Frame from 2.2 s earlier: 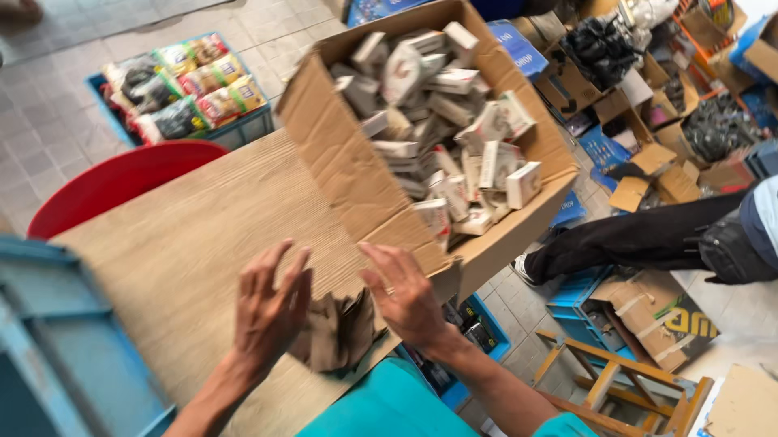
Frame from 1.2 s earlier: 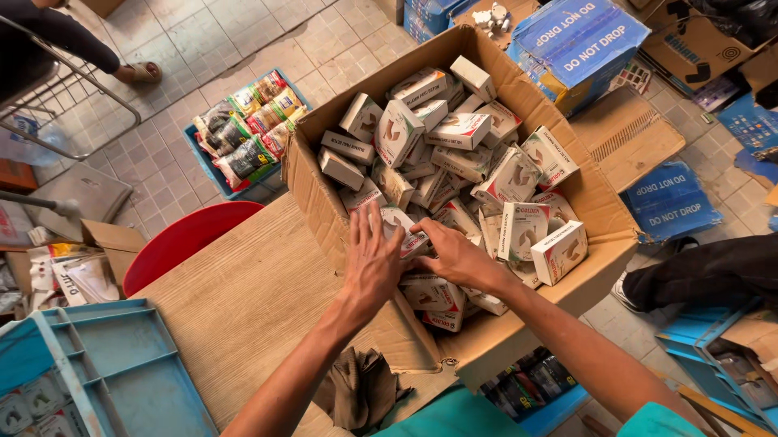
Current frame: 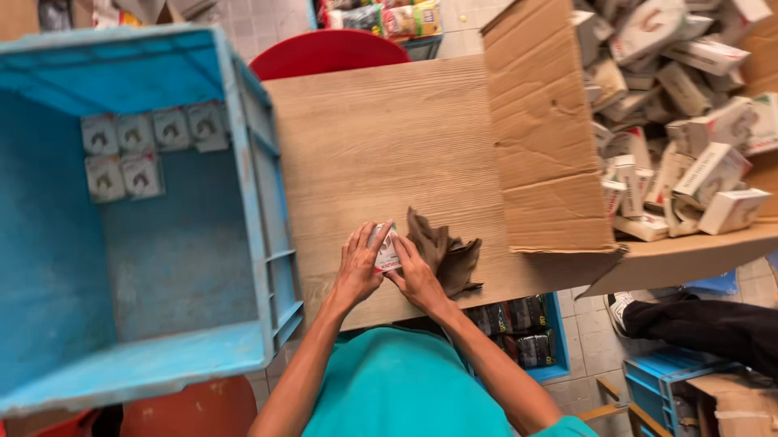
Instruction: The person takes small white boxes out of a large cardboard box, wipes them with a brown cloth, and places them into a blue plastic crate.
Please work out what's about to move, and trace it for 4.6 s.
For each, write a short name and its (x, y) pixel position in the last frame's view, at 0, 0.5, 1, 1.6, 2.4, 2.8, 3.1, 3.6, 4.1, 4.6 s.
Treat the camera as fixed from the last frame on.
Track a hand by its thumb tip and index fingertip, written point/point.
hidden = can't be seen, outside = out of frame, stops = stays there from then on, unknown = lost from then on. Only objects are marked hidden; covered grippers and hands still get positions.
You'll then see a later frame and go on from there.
brown cloth: (445, 255) (451, 250) (455, 245) (427, 249) (421, 247) (422, 248) (423, 247) (424, 249) (447, 247) (419, 253)
small white box: (387, 248) (370, 248) (380, 247) (366, 255) (360, 245) (359, 247) (358, 252) (360, 247) (374, 252) (367, 252)
left hand: (378, 277)/(390, 222) (367, 274)/(365, 225) (373, 263)/(374, 229) (365, 273)/(360, 228) (365, 273)/(355, 229) (366, 273)/(355, 229) (364, 276)/(354, 229) (359, 277)/(358, 231) (374, 278)/(371, 227) (370, 278)/(364, 231)
right hand: (387, 273)/(390, 235) (406, 254)/(401, 232) (421, 252)/(414, 228) (382, 253)/(369, 234) (374, 268)/(358, 257) (372, 269)/(357, 259) (371, 253)/(358, 241) (373, 277)/(357, 267) (416, 241)/(408, 226) (391, 270)/(373, 248)

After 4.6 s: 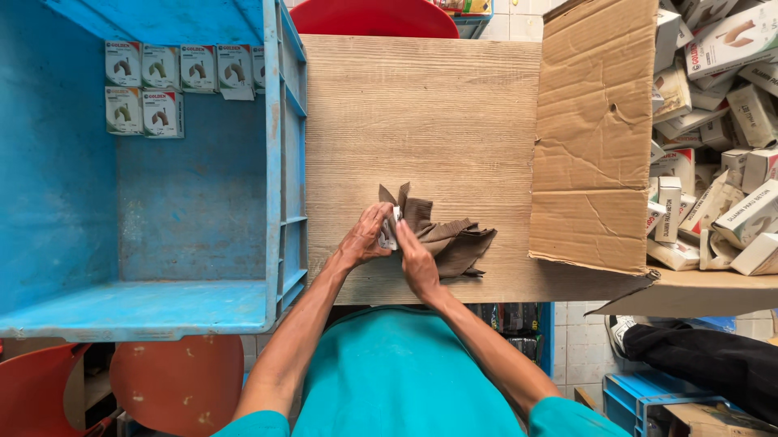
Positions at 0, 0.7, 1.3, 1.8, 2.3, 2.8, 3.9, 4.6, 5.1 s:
brown cloth: (444, 239) (470, 240) (468, 232) (442, 228) (446, 226) (480, 225) (448, 230) (480, 228) (460, 231)
small white box: (389, 228) (400, 226) (388, 230) (382, 221) (387, 232) (389, 230) (388, 232) (406, 226) (400, 227)
left hand: (387, 255)/(390, 206) (399, 254)/(408, 201) (384, 259)/(377, 204) (384, 254)/(374, 198) (390, 255)/(368, 199) (388, 257)/(372, 201) (386, 257)/(383, 205) (405, 254)/(405, 200) (400, 255)/(398, 205)
right hand: (410, 251)/(397, 225) (454, 230)/(444, 210) (430, 231)/(434, 216) (408, 256)/(393, 238) (412, 238)/(395, 220) (445, 218)/(449, 201) (407, 236)/(393, 217) (450, 212)/(445, 195) (418, 239)/(405, 214)

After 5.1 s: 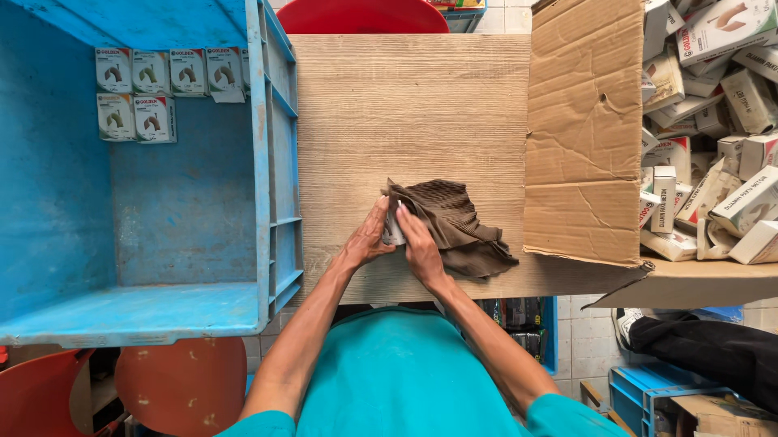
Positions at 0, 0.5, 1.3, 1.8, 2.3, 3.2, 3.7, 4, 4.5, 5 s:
small white box: (393, 223) (395, 220) (220, 171) (185, 119) (196, 120) hidden hidden hidden hidden (182, 116)
small white box: (746, 202) (746, 202) (746, 202) (746, 202) (746, 202) (746, 202) (746, 202) (740, 197) (763, 164) (426, 179)
left hand: (393, 252)/(389, 202) (394, 248)/(399, 195) (223, 211)/(140, 137) (172, 145)/(134, 81) (185, 139)/(167, 104) (379, 139)/(382, 112) (718, 204)/(767, 182) (716, 232)/outside (725, 187)/outside (413, 214)/(423, 141)
right hand: (409, 235)/(395, 211) (431, 231)/(428, 214) (235, 222)/(214, 125) (201, 147)/(188, 95) (207, 140)/(203, 108) (419, 142)/(436, 109) (750, 215)/outside outside outside (442, 212)/(453, 133)

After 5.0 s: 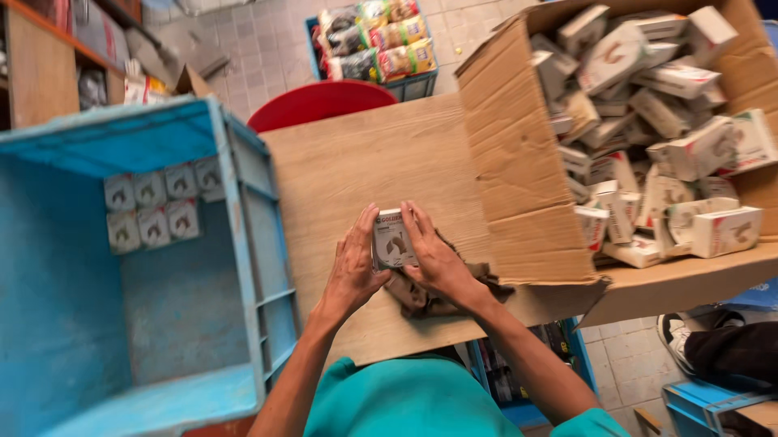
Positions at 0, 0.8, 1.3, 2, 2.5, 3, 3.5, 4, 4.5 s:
brown cloth: (444, 286) (447, 275) (415, 271) (420, 268) (415, 268) (420, 263) (446, 260) (443, 261) (424, 264)
small white box: (393, 239) (369, 272) (361, 275) (365, 279) (361, 271) (364, 267) (372, 270) (378, 277) (373, 277)
left hand: (384, 274)/(377, 210) (369, 301)/(351, 252) (364, 299)/(354, 256) (364, 300)/(352, 256) (362, 298)/(352, 255) (361, 299)/(352, 255) (368, 301)/(354, 253) (379, 303)/(370, 254) (377, 300)/(369, 256)
right hand: (410, 267)/(401, 198) (407, 275)/(409, 251) (371, 294)/(358, 278) (380, 281)/(363, 264) (375, 294)/(356, 282) (385, 294)/(367, 284) (408, 280)/(401, 265) (396, 266)/(386, 249) (370, 285)/(364, 262)

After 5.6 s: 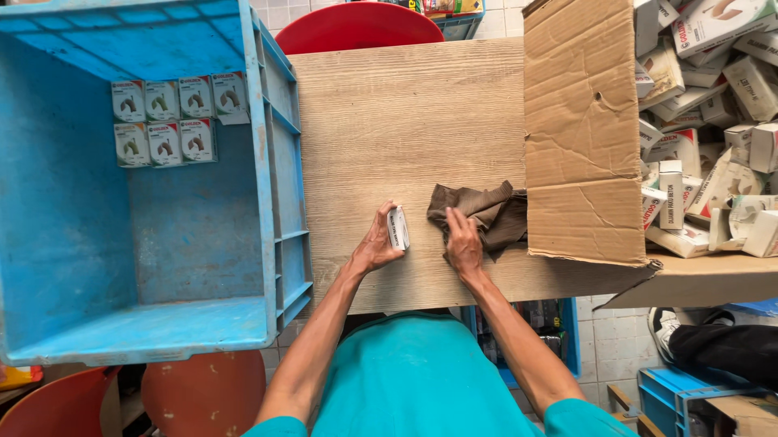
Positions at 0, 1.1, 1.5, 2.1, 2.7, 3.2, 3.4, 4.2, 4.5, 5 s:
brown cloth: (480, 216) (458, 217) (457, 218) (449, 218) (478, 215) (460, 219) (459, 219) (459, 220) (469, 210) (451, 224)
small white box: (397, 228) (399, 224) (395, 220) (386, 219) (405, 224) (404, 224) (403, 226) (397, 231) (389, 234) (372, 217)
left hand: (404, 256)/(398, 204) (391, 257)/(388, 208) (390, 253)/(386, 205) (384, 250)/(383, 203) (407, 250)/(403, 198) (405, 257)/(403, 208) (405, 257)/(402, 209) (398, 260)/(399, 210) (383, 262)/(377, 210) (370, 251)/(355, 184)
right hand: (454, 228)/(447, 209) (409, 245)/(403, 227) (402, 244)/(400, 227) (392, 254)/(385, 235) (445, 241)/(439, 220) (396, 246)/(410, 218) (399, 249)/(404, 225) (449, 251)/(439, 239) (428, 241)/(418, 211) (389, 245)/(383, 191)

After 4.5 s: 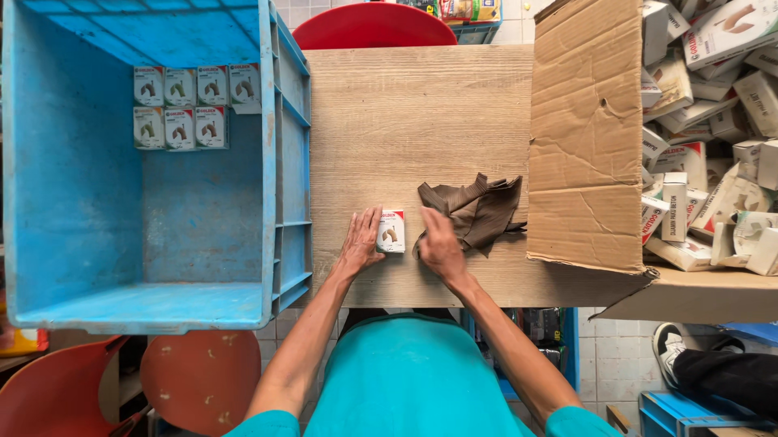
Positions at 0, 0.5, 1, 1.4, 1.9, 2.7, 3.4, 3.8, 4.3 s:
brown cloth: (472, 212) (454, 224) stops
small white box: (390, 231) (375, 208) (187, 122) (249, 139) (241, 127) hidden hidden hidden hidden
small white box: (673, 206) (673, 206) (673, 206) (673, 206) (673, 206) (673, 206) (673, 206) (668, 200) (734, 177)
left hand: (383, 259)/(380, 207) (368, 242)/(357, 175) (185, 159)/(140, 86) (240, 158)/(224, 113) (227, 148)/(210, 108) (375, 128)/(385, 107) (667, 221)/(737, 157) (688, 230)/(706, 176) (715, 196)/outside
right hand: (429, 240)/(421, 210) (388, 238)/(384, 183) (196, 154)/(159, 98) (258, 155)/(246, 123) (244, 151)/(235, 110) (445, 157)/(459, 116) (693, 230)/(740, 172) (673, 238)/(713, 172) (732, 213)/outside

